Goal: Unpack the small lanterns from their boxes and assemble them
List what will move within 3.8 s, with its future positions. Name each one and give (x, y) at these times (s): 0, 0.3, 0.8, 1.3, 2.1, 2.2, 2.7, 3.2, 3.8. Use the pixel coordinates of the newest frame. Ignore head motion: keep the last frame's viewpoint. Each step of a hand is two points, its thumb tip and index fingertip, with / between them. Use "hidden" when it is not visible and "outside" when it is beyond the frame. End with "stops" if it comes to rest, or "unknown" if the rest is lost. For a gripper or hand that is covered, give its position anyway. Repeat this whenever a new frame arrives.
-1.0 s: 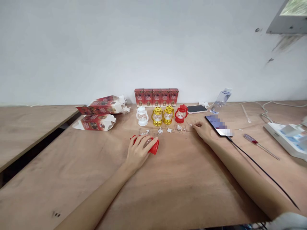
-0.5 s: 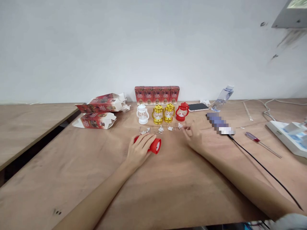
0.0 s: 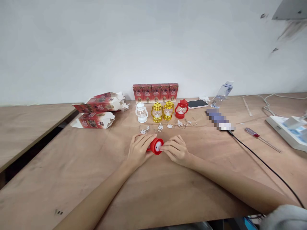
red lantern: (153, 146) (154, 147) (155, 147) (155, 152) (156, 151) (157, 151) (157, 150) (153, 145) (152, 144)
white battery cover: (159, 146) (159, 148) (161, 147) (161, 153) (163, 152) (163, 151) (163, 150) (173, 133) hidden
left hand: (156, 146)/(157, 136) (158, 150)/(158, 138) (157, 150)/(157, 140) (159, 155)/(160, 144) (160, 154)/(161, 145) (160, 154)/(161, 145) (161, 154)/(161, 144) (157, 148)/(156, 139) (155, 147)/(154, 137)
right hand: (163, 148)/(161, 149) (163, 150)/(161, 150) (164, 151)/(162, 151) (162, 155)/(162, 152) (165, 154)/(162, 151) (165, 153)/(163, 153) (167, 153)/(162, 153) (179, 137)/(175, 138) (193, 120)/(191, 121)

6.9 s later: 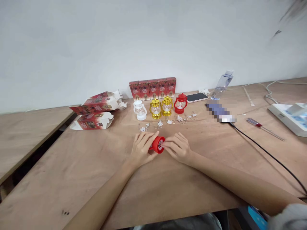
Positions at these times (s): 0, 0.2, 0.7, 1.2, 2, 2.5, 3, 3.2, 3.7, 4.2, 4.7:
red lantern: (156, 144) (156, 146) (157, 146) (158, 146) (157, 145) (157, 145) (157, 146) (158, 146) (157, 145) (158, 142) (180, 117)
left hand: (157, 146)/(161, 132) (156, 147)/(162, 132) (158, 147)/(162, 134) (159, 148)/(162, 134) (159, 148)/(160, 133) (159, 149)/(161, 135) (159, 149)/(162, 135) (159, 149)/(162, 135) (159, 148)/(161, 135) (159, 146)/(160, 133) (182, 122)/(178, 116)
right hand: (164, 144)/(163, 146) (165, 145)/(163, 146) (165, 143)/(164, 145) (167, 143)/(164, 146) (165, 144)/(163, 145) (164, 145)/(163, 146) (165, 146)/(163, 146) (165, 145)/(164, 147) (164, 145)/(164, 144) (166, 143)/(162, 141) (187, 118)/(183, 117)

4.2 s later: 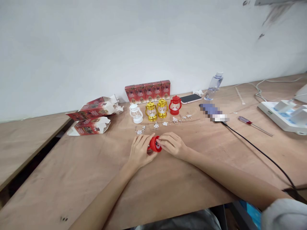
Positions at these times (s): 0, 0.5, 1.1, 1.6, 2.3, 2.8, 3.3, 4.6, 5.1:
red lantern: (153, 144) (175, 118) (185, 111) (189, 100) (180, 100) (182, 105) stops
red cardboard lantern box: (166, 89) (166, 89) (166, 89) (166, 89) (166, 89) (166, 89) (165, 88) (158, 137) (153, 136)
left hand: (155, 148)/(156, 135) (176, 124)/(173, 118) (187, 116)/(182, 114) (190, 104)/(191, 97) (189, 111)/(191, 107) (194, 131)/(197, 122) (175, 158)/(179, 143) (147, 137)/(147, 132) (144, 136)/(142, 129)
right hand: (161, 144)/(157, 143) (181, 119)/(178, 118) (189, 113)/(186, 112) (187, 116)/(186, 116) (188, 117)/(188, 116) (198, 109)/(195, 109) (168, 81)/(164, 73) (173, 133)/(169, 128) (169, 136)/(165, 128)

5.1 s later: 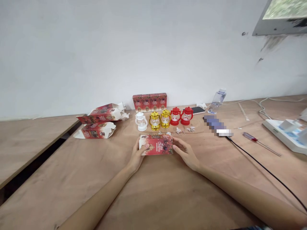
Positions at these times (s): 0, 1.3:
red cardboard lantern box: (156, 145) (149, 143)
left hand: (149, 144)/(147, 137) (139, 138)/(144, 139)
right hand: (173, 146)/(169, 138) (177, 144)/(179, 143)

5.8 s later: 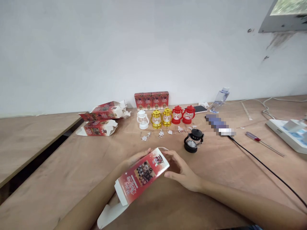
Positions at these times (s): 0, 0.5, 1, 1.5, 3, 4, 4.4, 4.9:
red cardboard lantern box: (143, 174) (142, 177) (144, 177) (146, 181) (86, 150) stops
black lantern: (193, 141) (193, 141) (193, 141) (193, 141) (194, 142) (177, 140) (176, 144) (170, 150)
thin wire lantern handle: hidden hidden hidden hidden hidden hidden (169, 148) (153, 143)
right hand: (166, 176)/(161, 155) (165, 172)/(166, 163) (167, 166)/(175, 164) (173, 169)/(170, 163) (182, 151)/(188, 146) (173, 148)/(176, 138) (172, 152)/(175, 140) (173, 157)/(173, 146)

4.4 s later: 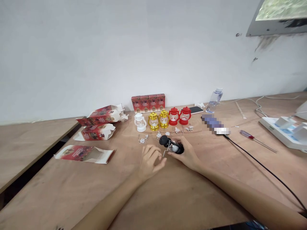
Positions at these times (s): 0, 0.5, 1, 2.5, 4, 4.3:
black lantern: (173, 145) (167, 152) (166, 154) (173, 141) stops
thin wire lantern handle: (166, 149) (150, 145) (150, 152) (143, 147) (148, 162) (148, 162)
left hand: (163, 157)/(160, 160) (149, 140)/(150, 146) (154, 143)/(152, 150) (142, 137)/(140, 143) (145, 148)/(144, 151) (143, 145)/(145, 146)
right hand: (169, 153)/(172, 141) (170, 158)/(170, 147) (170, 159)/(166, 149) (176, 140)/(177, 143) stops

